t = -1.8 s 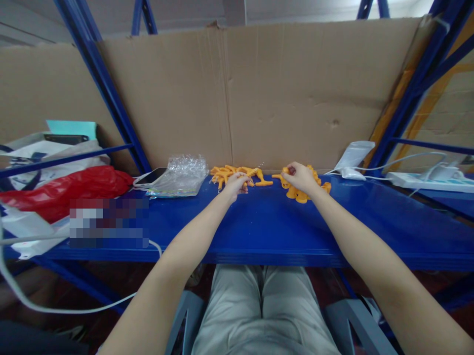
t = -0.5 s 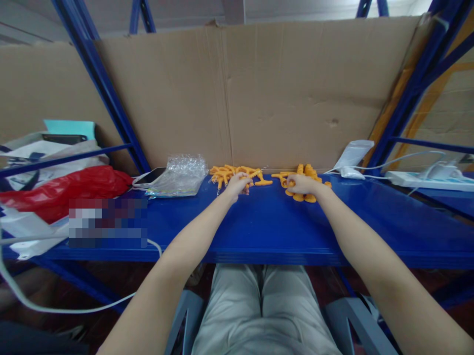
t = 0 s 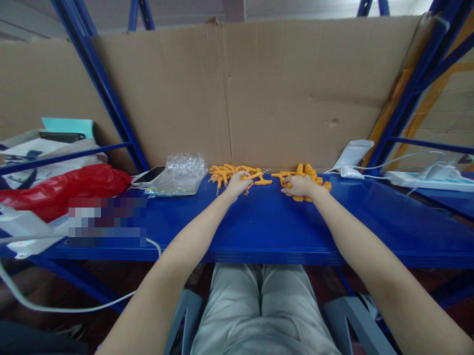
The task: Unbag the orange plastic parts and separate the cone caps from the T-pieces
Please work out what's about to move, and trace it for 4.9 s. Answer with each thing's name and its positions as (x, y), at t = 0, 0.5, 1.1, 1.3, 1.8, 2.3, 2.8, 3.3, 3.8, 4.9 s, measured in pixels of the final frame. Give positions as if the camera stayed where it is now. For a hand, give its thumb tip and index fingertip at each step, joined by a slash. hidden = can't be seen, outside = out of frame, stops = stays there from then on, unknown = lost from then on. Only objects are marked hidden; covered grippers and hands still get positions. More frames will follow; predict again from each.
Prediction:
orange T-handle corkscrew: (247, 177) (249, 180) (257, 175) (261, 171) (267, 169) (258, 168) (231, 173) hidden hidden hidden
left hand: (252, 182)/(251, 179) (248, 183)/(254, 181) (251, 181)/(260, 171) (252, 179)/(254, 169) (271, 193)/(269, 195) (263, 182)/(263, 183) (235, 177)/(237, 179) (234, 177)/(235, 175) (236, 179)/(237, 176) (249, 179)/(256, 175)
right hand: (281, 189)/(281, 187) (269, 183)/(265, 178) (263, 189)/(264, 191) (264, 186)/(268, 187) (264, 181)/(269, 182) (266, 180)/(262, 184) (263, 192)/(260, 195) (257, 187)/(256, 181) (261, 187)/(257, 185) (257, 181)/(254, 175)

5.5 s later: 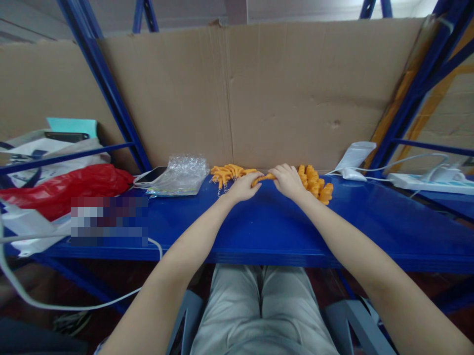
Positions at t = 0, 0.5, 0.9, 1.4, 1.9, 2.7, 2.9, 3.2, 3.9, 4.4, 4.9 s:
orange T-handle corkscrew: (256, 180) (250, 180) (250, 177) (250, 175) (247, 170) (248, 174) (247, 175) (247, 176) (248, 171) (249, 172) (256, 170)
left hand: (260, 183)/(264, 176) (250, 183)/(250, 178) (246, 178)/(249, 174) (250, 178)/(251, 173) (245, 174)/(250, 165) (246, 180)/(248, 172) (246, 180)/(247, 172) (247, 182)/(248, 175) (247, 177)/(251, 168) (248, 177)/(253, 168) (254, 176)/(261, 168)
right hand: (274, 176)/(268, 174) (266, 183)/(262, 178) (264, 180)/(264, 176) (269, 174)/(266, 172) (266, 175)/(269, 171) (269, 178)/(266, 172) (269, 178)/(266, 172) (271, 177)/(265, 173) (270, 176)/(266, 170) (270, 177)/(268, 174) (269, 183)/(269, 185)

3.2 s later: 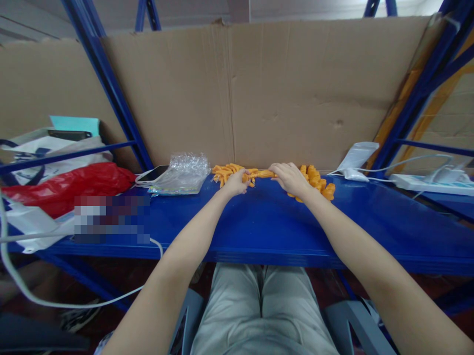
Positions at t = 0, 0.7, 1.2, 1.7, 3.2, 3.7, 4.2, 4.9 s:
orange T-handle corkscrew: (248, 176) (250, 171) (251, 171) (258, 169) (253, 176) (248, 177) stops
orange cone cap: (267, 174) (271, 173) (271, 174) (273, 180) (270, 178) (279, 172) (279, 186) (286, 191)
left hand: (249, 182)/(249, 175) (248, 176)/(253, 167) (250, 177)/(254, 168) (256, 176)/(263, 168) (251, 182)/(254, 173) (246, 181)/(247, 175) (246, 181)/(249, 176) (249, 182)/(253, 174)
right hand: (272, 177)/(267, 172) (271, 176)/(268, 170) (271, 177)/(270, 174) (271, 182)/(271, 184) (267, 180)/(268, 177) (275, 173)/(278, 170) (278, 181)/(280, 177) (276, 179)/(275, 178)

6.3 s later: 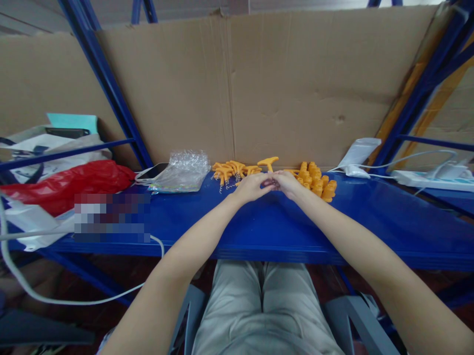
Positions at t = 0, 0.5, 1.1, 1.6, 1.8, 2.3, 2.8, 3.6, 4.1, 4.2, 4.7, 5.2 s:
orange T-handle corkscrew: (268, 164) (271, 166) (258, 165) (231, 171) hidden hidden hidden hidden hidden hidden hidden hidden
orange T-handle corkscrew: hidden hidden hidden (283, 174) (283, 174) hidden hidden (263, 171) (257, 173) (258, 175) (247, 167) (248, 167)
left hand: (272, 187)/(273, 182) (271, 185)/(269, 187) (254, 176)/(255, 179) (237, 170)/(240, 170) (236, 174)/(238, 172) (241, 175)/(241, 174) (245, 180)/(248, 177) (250, 180)/(255, 177) (255, 178)/(258, 169) (257, 180)/(260, 170) (246, 172)/(251, 164) (247, 171)/(252, 163)
right hand: (264, 171)/(264, 179) (264, 169)/(263, 179) (265, 176)/(261, 173) (268, 188)/(265, 190) (266, 192)/(263, 193) (270, 173)/(268, 174) unknown

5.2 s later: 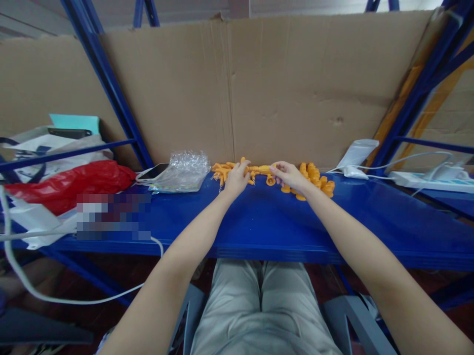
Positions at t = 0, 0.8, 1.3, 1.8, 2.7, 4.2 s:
orange cone cap: (266, 170) (267, 171) (271, 171) (271, 171) (279, 174) (288, 191)
right hand: (267, 167)/(269, 170) (268, 168)/(268, 171) (269, 173)/(268, 166) (273, 176)/(269, 169) (274, 175)/(275, 171) (286, 193)/(281, 192)

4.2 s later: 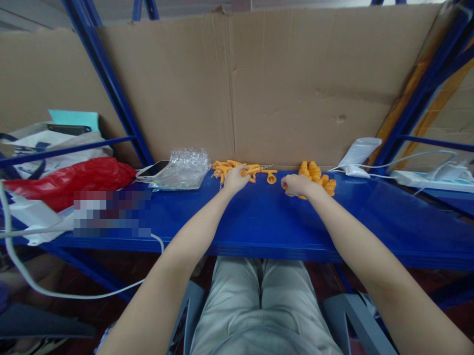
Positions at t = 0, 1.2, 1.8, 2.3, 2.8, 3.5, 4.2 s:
orange T-handle corkscrew: (249, 172) (267, 164) (277, 159) (237, 161) (234, 164) hidden hidden
orange T-handle corkscrew: (270, 172) (270, 172) (270, 172) (270, 172) (263, 172) (258, 175) (248, 166)
orange cone cap: (272, 178) (272, 178) (272, 178) (272, 178) (267, 178) (266, 173) (269, 169)
left hand: (248, 175)/(248, 170) (275, 185)/(274, 185) (274, 182)/(272, 187) (245, 172)/(248, 175) (240, 175)/(242, 178) (262, 179)/(264, 169) (245, 169)/(251, 162)
right hand: (287, 192)/(282, 191) (264, 167)/(273, 176) (268, 166)/(272, 172) (273, 171)/(269, 168) (265, 178)/(264, 175) (265, 172)/(260, 172) (272, 161)/(274, 171)

